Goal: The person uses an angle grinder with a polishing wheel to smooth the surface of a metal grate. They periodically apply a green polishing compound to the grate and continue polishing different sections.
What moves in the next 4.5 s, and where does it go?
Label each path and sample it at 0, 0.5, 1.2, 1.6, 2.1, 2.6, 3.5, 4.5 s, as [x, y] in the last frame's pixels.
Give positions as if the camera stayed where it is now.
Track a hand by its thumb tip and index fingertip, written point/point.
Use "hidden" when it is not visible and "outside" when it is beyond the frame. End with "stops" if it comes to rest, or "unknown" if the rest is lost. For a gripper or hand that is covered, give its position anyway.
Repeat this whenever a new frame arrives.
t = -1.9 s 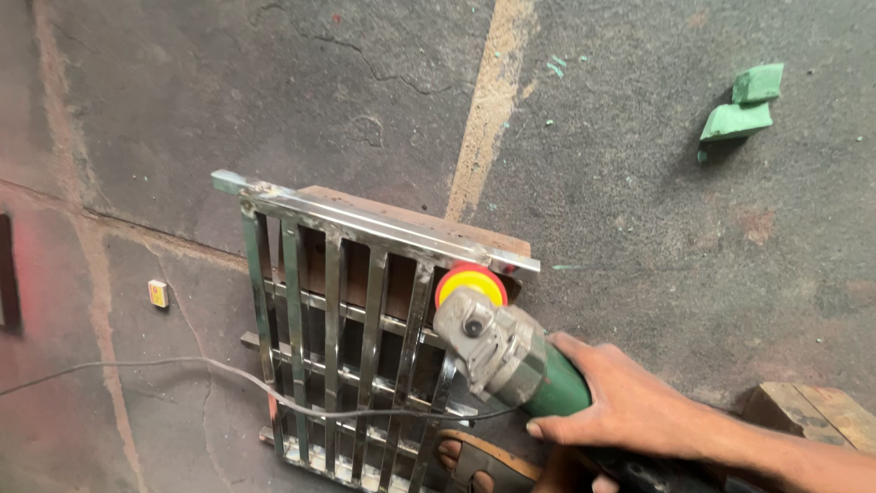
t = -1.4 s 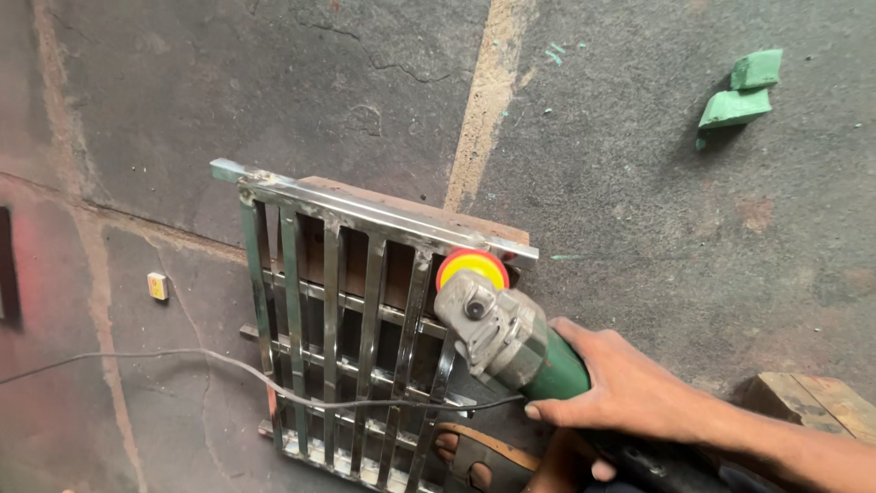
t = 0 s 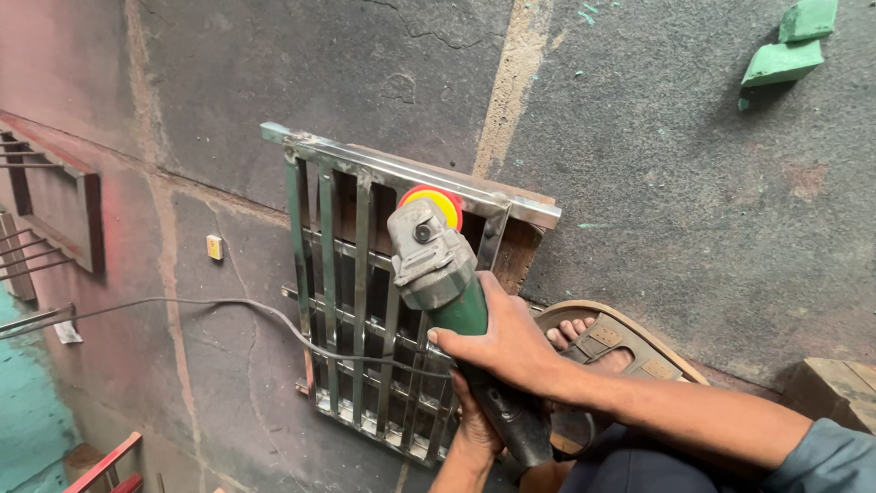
green angle grinder with red polishing wheel: [448, 285] [463, 269] [445, 296] [440, 300] [427, 300] [446, 320] [449, 318] [438, 330]
left hand: [444, 378]/[515, 343] [488, 376]/[496, 324] [475, 383]/[477, 328] [473, 385]/[479, 328] [461, 381]/[473, 331] [471, 392]/[501, 370] [472, 406]/[490, 353] [453, 411]/[487, 374]
right hand: [438, 336]/[460, 291] [446, 315]/[473, 274] [434, 347]/[457, 308] [429, 350]/[459, 314] [444, 363]/[465, 316] [581, 312]/[569, 298] [436, 354]/[440, 312] [424, 358]/[424, 327]

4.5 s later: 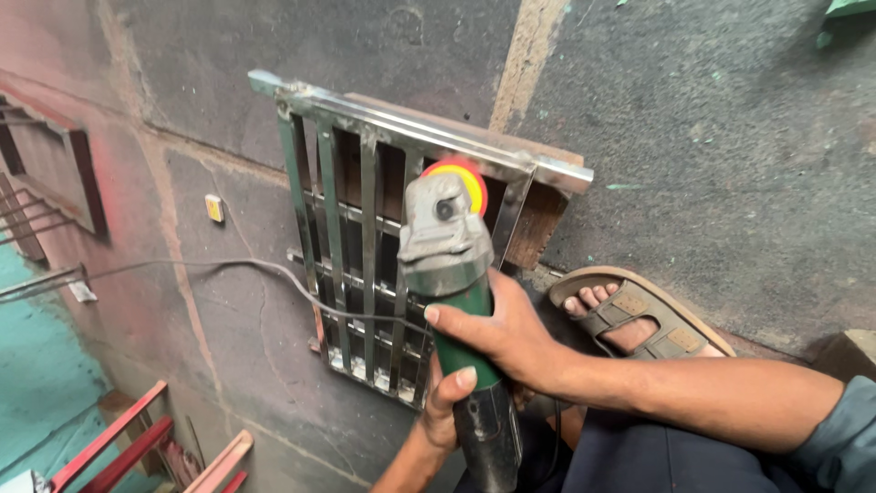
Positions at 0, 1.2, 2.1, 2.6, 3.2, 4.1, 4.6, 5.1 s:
green angle grinder with red polishing wheel: [453, 282] [468, 270] [483, 318] [498, 302] [498, 295] [487, 289] [451, 280] [443, 294]
left hand: [469, 370]/[503, 329] [474, 361]/[502, 310] [501, 402]/[520, 344] [509, 385]/[535, 339] [498, 385]/[539, 352] [491, 378]/[534, 345] [466, 362]/[504, 332] [459, 372]/[491, 338]
right hand: [438, 314]/[438, 278] [448, 299]/[454, 267] [470, 360]/[470, 305] [482, 337]/[477, 296] [479, 331]/[482, 293] [473, 324]/[478, 287] [444, 317]/[443, 276] [433, 333]/[432, 293]

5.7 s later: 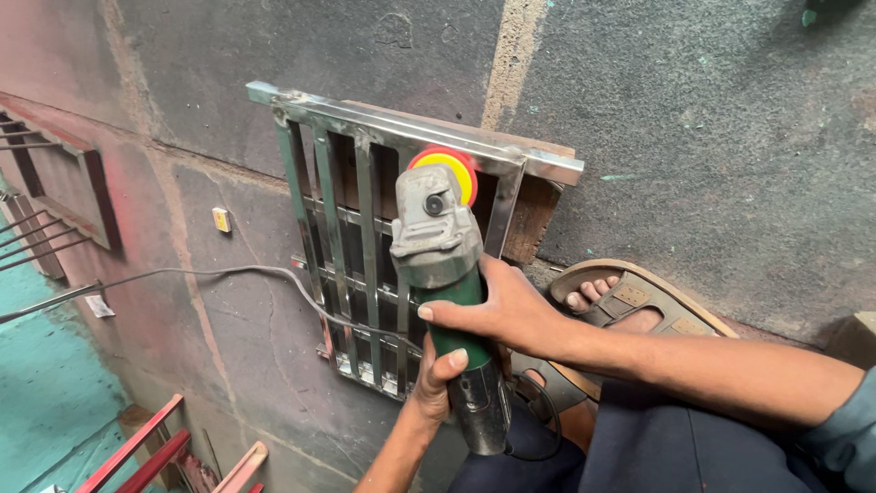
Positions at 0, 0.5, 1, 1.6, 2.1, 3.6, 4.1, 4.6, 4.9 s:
green angle grinder with red polishing wheel: [445, 277] [440, 277] [448, 271] [497, 286] [489, 293] [489, 288] [480, 288] [451, 260] [445, 267]
left hand: [460, 357]/[493, 327] [457, 356]/[486, 321] [463, 351]/[496, 324] [503, 367]/[532, 346] [482, 372]/[525, 336] [457, 377]/[540, 406] [453, 380]/[534, 405] [436, 363]/[523, 379] [452, 369]/[541, 376]
right hand: [430, 314]/[434, 273] [426, 314]/[435, 272] [434, 310]/[438, 272] [481, 322]/[477, 280] [475, 331]/[476, 282] [471, 327]/[469, 279] [460, 327]/[461, 288] [431, 302]/[441, 266] [433, 309]/[440, 276]

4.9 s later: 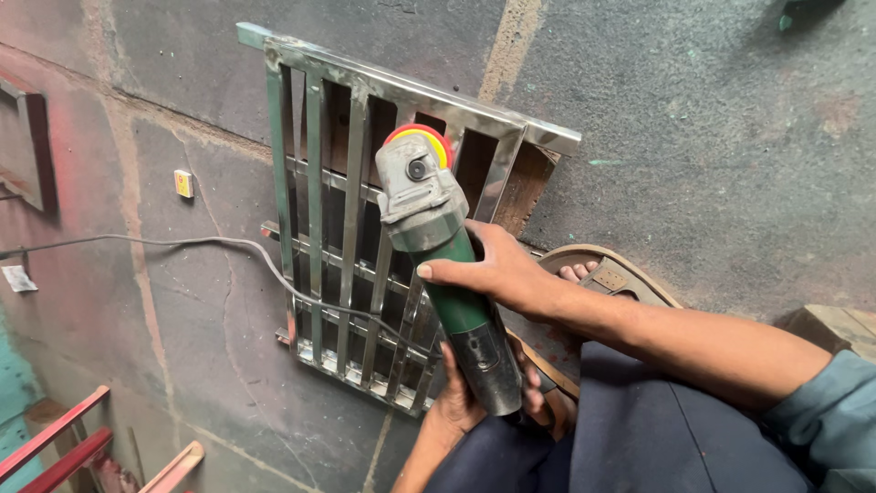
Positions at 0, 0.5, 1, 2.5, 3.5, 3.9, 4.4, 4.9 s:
green angle grinder with red polishing wheel: [435, 241] [495, 250] [361, 268] [346, 290] [360, 295] [368, 286] [378, 286] [385, 291]
green polishing compound chunk: hidden outside outside outside [468, 143] [483, 134] [503, 129] [523, 133]
left hand: [434, 345]/[518, 353] [456, 340]/[541, 331] [401, 344]/[397, 297] [372, 311]/[327, 309] [378, 311]/[338, 312] [382, 309]/[344, 310] [388, 308]/[349, 305] [391, 304]/[354, 306]
right hand: [430, 273]/[430, 250] [480, 279]/[479, 248] [572, 184]/[565, 164] outside [529, 136]/[529, 103] [546, 124]/[533, 103] [576, 115]/[535, 111] [590, 142]/[549, 132]

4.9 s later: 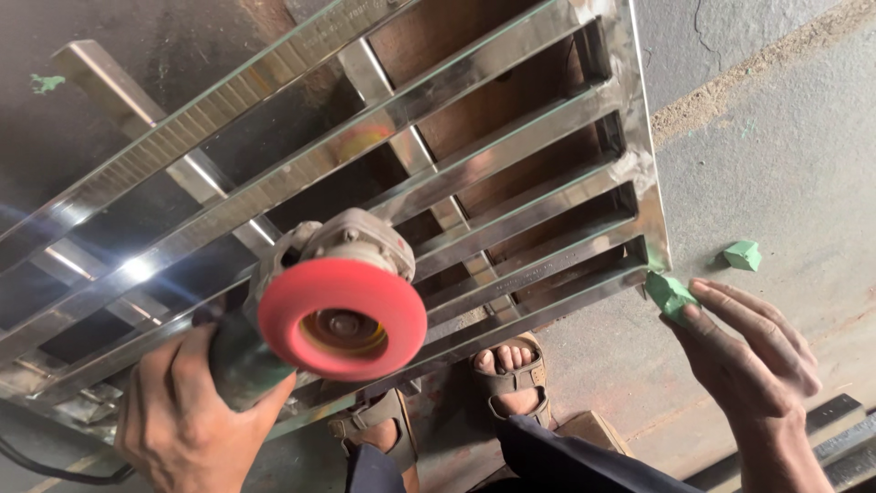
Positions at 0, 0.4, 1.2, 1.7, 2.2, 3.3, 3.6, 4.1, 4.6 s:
green angle grinder with red polishing wheel: [290, 318] [291, 320] hidden hidden hidden hidden hidden hidden [272, 340]
green polishing compound chunk: [671, 296] [668, 292] [670, 306] [663, 310] [650, 307] [655, 305] [664, 303] [661, 256] [637, 244]
right hand: [669, 320]/[682, 309] [672, 317]/[685, 308] [659, 338]/[667, 329] [650, 343]/[660, 335] [636, 342]/[649, 335] [642, 336]/[654, 330] [653, 333]/[663, 324] [648, 292]/[670, 278] [637, 279]/[642, 264]

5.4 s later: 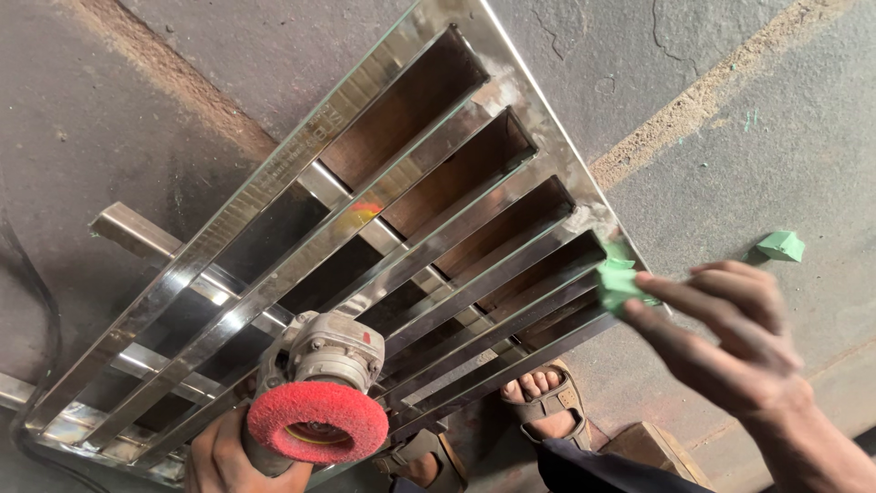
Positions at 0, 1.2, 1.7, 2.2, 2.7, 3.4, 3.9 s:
green angle grinder with red polishing wheel: [312, 393] [310, 401] [309, 398] [303, 391] [299, 379] [264, 366] [271, 350]
green polishing compound chunk: [620, 286] [636, 305] [630, 300] [603, 300] [714, 261] [694, 239] [642, 276]
left hand: [306, 396]/[244, 413] [307, 415]/[236, 420] [303, 411]/[230, 418] [305, 407]/[230, 417] [303, 399]/[231, 406] [294, 396]/[221, 400] [301, 393]/[224, 394]
right hand: [626, 320]/[629, 306] [625, 328]/[648, 317] [610, 334]/[643, 318] [598, 333]/[607, 322] [729, 284]/[738, 274] [715, 257]/[706, 229] [648, 305]/[670, 266]

